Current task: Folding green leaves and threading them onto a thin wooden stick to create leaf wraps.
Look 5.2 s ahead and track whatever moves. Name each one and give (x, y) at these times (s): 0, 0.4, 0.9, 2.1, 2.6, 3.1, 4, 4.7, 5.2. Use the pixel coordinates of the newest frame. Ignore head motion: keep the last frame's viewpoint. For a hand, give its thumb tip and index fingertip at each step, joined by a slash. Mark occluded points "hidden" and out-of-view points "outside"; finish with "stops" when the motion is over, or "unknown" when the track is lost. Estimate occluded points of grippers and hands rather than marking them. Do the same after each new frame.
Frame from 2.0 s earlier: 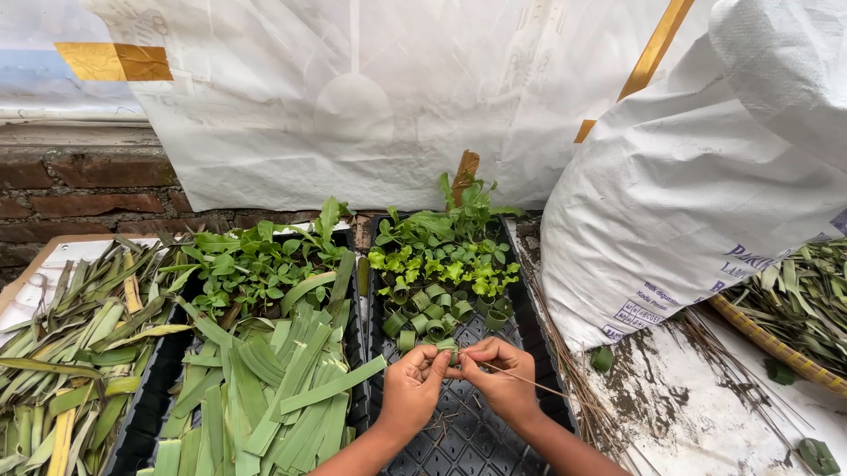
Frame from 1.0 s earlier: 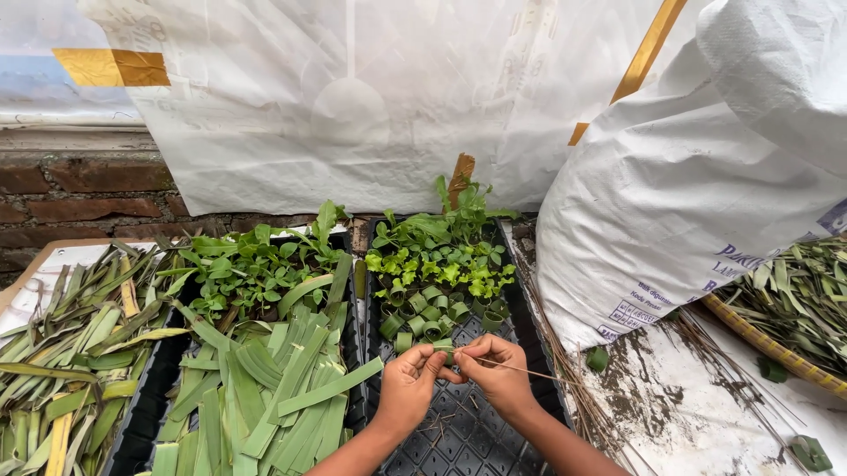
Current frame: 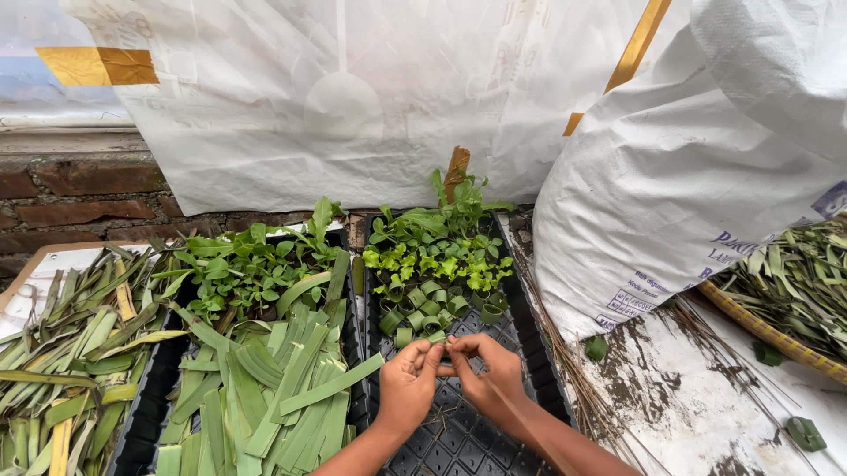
thin wooden stick: (513, 414) (506, 328) (525, 314) hidden hidden hidden (470, 232) (410, 283) (467, 267)
green leaf strip: (332, 385) (332, 385) (332, 385) (332, 385) (332, 385) (332, 385) (278, 381) (384, 406) (438, 378)
left hand: (442, 352)/(444, 365) (448, 353)/(457, 353) (449, 351)/(458, 350) (456, 378)/(459, 376) (448, 377)/(451, 377) (414, 375)/(421, 383) (259, 403)/(252, 404) (369, 437)/(364, 436) (438, 388)/(423, 338)
right hand: (449, 352)/(453, 347) (474, 344)/(474, 332) (484, 336)/(480, 319) unknown

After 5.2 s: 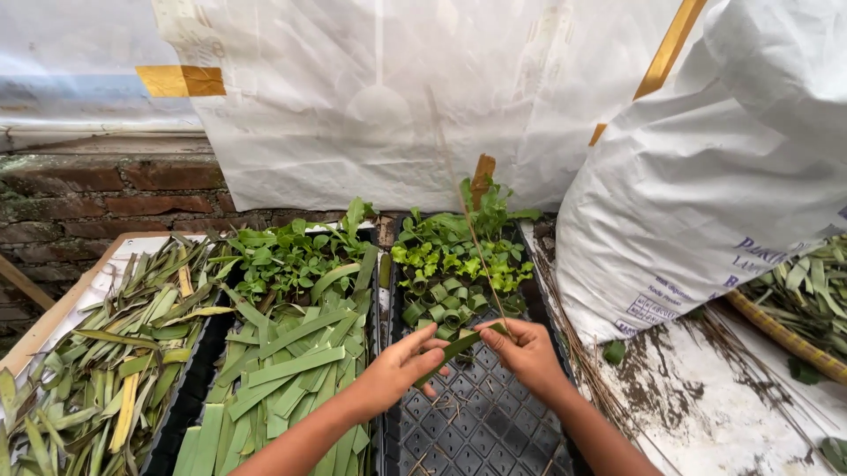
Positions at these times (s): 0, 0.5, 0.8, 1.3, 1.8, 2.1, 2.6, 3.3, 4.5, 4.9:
thin wooden stick: (482, 258) (509, 211) (509, 261) (452, 300) (420, 316) (403, 320) (392, 296) (424, 271) (435, 287) (454, 275)
green leaf strip: (447, 354) (463, 337) (466, 330) (464, 353) (451, 347) (456, 354) (453, 350) (459, 350) (460, 362) (469, 371)
left hand: (446, 361)/(437, 321) (449, 350)/(456, 347) (457, 351)/(462, 352) (464, 362)/(470, 361) (449, 345)/(458, 336) (461, 355)/(461, 365) (450, 351)/(458, 333) (453, 362)/(452, 359) (466, 373)/(468, 365) (464, 382)/(468, 386)
right hand: (484, 335)/(474, 332) (493, 331)/(490, 318) (484, 336)/(483, 312) (476, 346)/(470, 347) (452, 375)/(477, 386) (451, 373)/(465, 392) (461, 362)/(487, 383) (467, 352)/(482, 376) (466, 365)/(466, 364) (471, 356)/(470, 363)

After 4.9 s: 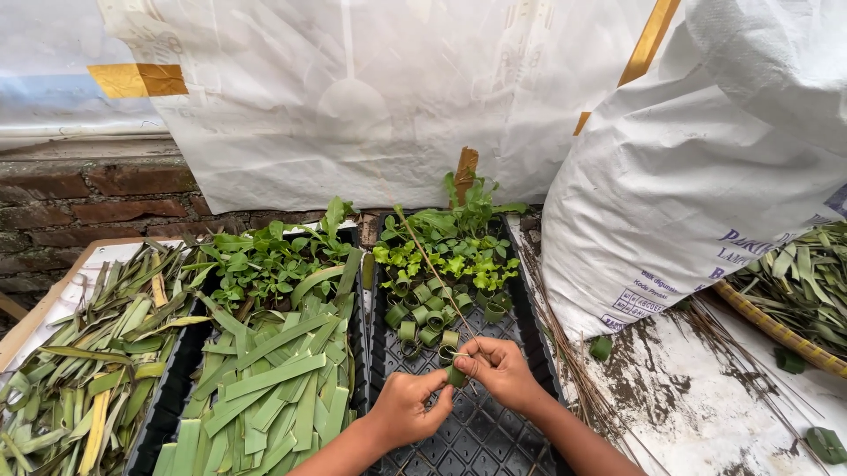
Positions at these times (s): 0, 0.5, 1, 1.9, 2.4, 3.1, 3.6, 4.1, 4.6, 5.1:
thin wooden stick: (437, 278) (417, 285) (412, 264) (410, 251) (394, 263) (344, 326) (475, 305) (501, 232) (436, 275) (368, 320)
green leaf strip: (455, 376) (447, 372) (444, 364) (451, 362) (443, 360) (419, 345) (419, 361) (469, 353) (451, 364) (441, 351)
left hand: (449, 389)/(453, 393) (439, 384)/(441, 391) (441, 381)/(448, 376) (441, 364)/(447, 351) (439, 364)/(440, 361) (422, 344)/(422, 351) (425, 351)/(423, 324) (456, 386)/(470, 384) (447, 370)/(465, 371) (439, 359)/(452, 341)
right hand: (456, 361)/(455, 368) (448, 366)/(454, 371) (449, 368)/(456, 367) (454, 370)/(459, 370) (450, 369)/(452, 372) (449, 379)/(444, 381) (466, 351)/(469, 355) (487, 319)/(487, 329) (463, 366)/(452, 350) (450, 378)/(458, 384)

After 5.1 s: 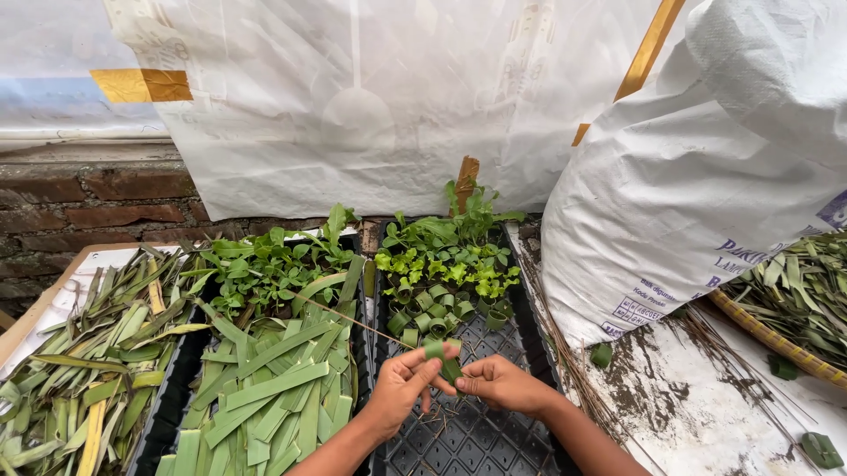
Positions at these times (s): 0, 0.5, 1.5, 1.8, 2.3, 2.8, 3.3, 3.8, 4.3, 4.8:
thin wooden stick: (371, 329) (373, 331) (447, 232) (456, 227) (453, 283) (439, 287) (436, 297) (405, 277) (415, 291) (382, 285)
green leaf strip: (443, 360) (443, 361) (450, 364) (456, 376) (452, 376) (458, 393) (466, 401) (455, 410) (451, 399) (443, 400)
left hand: (442, 368)/(454, 349) (440, 370)/(444, 338) (446, 378)/(438, 388) (458, 390)/(447, 397) (453, 395)/(451, 399) (445, 405)/(458, 401) (448, 411)/(451, 416) (458, 399)/(447, 423) (453, 387)/(442, 411) (446, 369)/(446, 408)
right hand: (453, 387)/(461, 393) (454, 389)/(478, 399) (459, 372)/(495, 369) (465, 371)/(499, 375) (457, 379)/(493, 368) (459, 382)/(487, 374) (459, 382)/(497, 373) (459, 401)/(499, 381) (453, 390)/(496, 382) (453, 402)/(494, 386)

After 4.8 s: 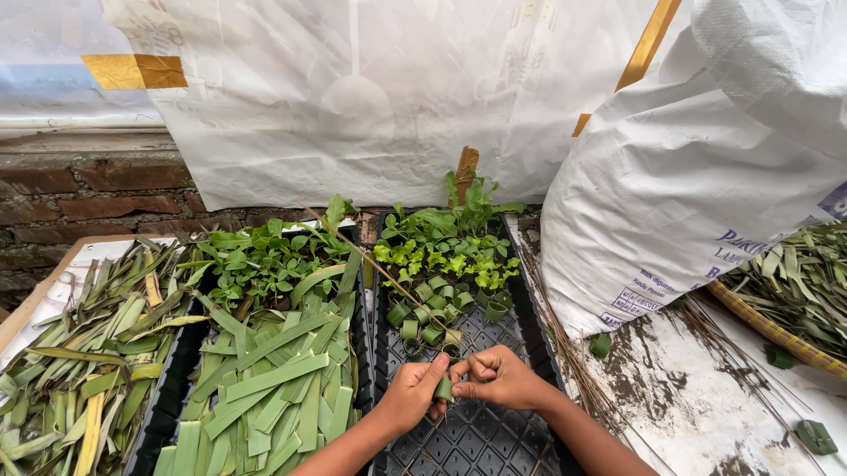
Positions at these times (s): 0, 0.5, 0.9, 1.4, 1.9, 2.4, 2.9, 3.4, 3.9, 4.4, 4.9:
thin wooden stick: (384, 274) (404, 288) (422, 287) (367, 293) (374, 283) (359, 317) (411, 320) (449, 246) (451, 247) (445, 241) (519, 324)
green leaf strip: (445, 389) (449, 385) (450, 372) (448, 363) (453, 357) (453, 364) (452, 358) (455, 365) (456, 360) (453, 362) (441, 355)
left hand: (448, 358)/(448, 397) (451, 364)/(452, 387) (446, 358)/(445, 378) (440, 352)/(456, 360) (443, 354)/(448, 360) (449, 363)/(453, 369) (447, 363)/(452, 367) (446, 372)/(452, 373) (459, 375)/(457, 366) (452, 370)/(461, 367) (442, 353)/(446, 345)
right hand: (455, 391)/(496, 375) (457, 384)/(494, 372) (457, 366)/(495, 366) (450, 377)/(492, 381) (464, 359)/(496, 379) (460, 363)/(488, 378) (468, 353)/(499, 362) (460, 357)/(500, 353) (462, 359)/(497, 354) (456, 368)/(495, 365) (498, 348)/(463, 343)

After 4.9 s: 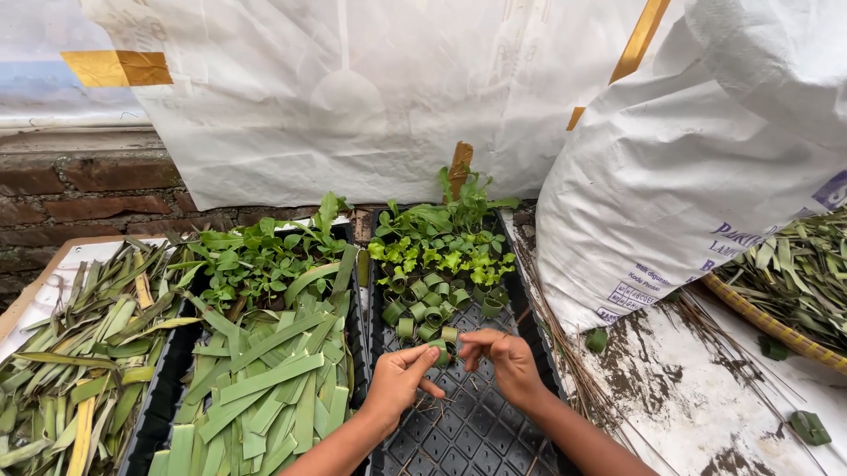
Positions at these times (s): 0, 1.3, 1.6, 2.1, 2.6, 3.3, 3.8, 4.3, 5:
thin wooden stick: (516, 321) (561, 408) (544, 411) (551, 414) (558, 417) (532, 434) (514, 353) (590, 318) (572, 295)
green leaf strip: (438, 353) (441, 352) (441, 354) (442, 357) (442, 358) (444, 356) (444, 352) (450, 356) (455, 362)
left hand: (439, 352)/(443, 343) (441, 357)/(446, 347) (441, 363)/(443, 349) (441, 365)/(444, 352) (442, 363)/(442, 350) (444, 369)/(444, 354) (441, 357)/(444, 356) (442, 361)/(448, 357) (452, 369)/(456, 368)
right hand: (495, 345)/(460, 341) (455, 367)/(467, 371) (454, 370)/(468, 376) (455, 372)/(474, 380) (453, 373)/(476, 381) (450, 373)/(475, 388) (458, 358)/(469, 355) (463, 356)/(481, 354) (462, 357)/(471, 354)

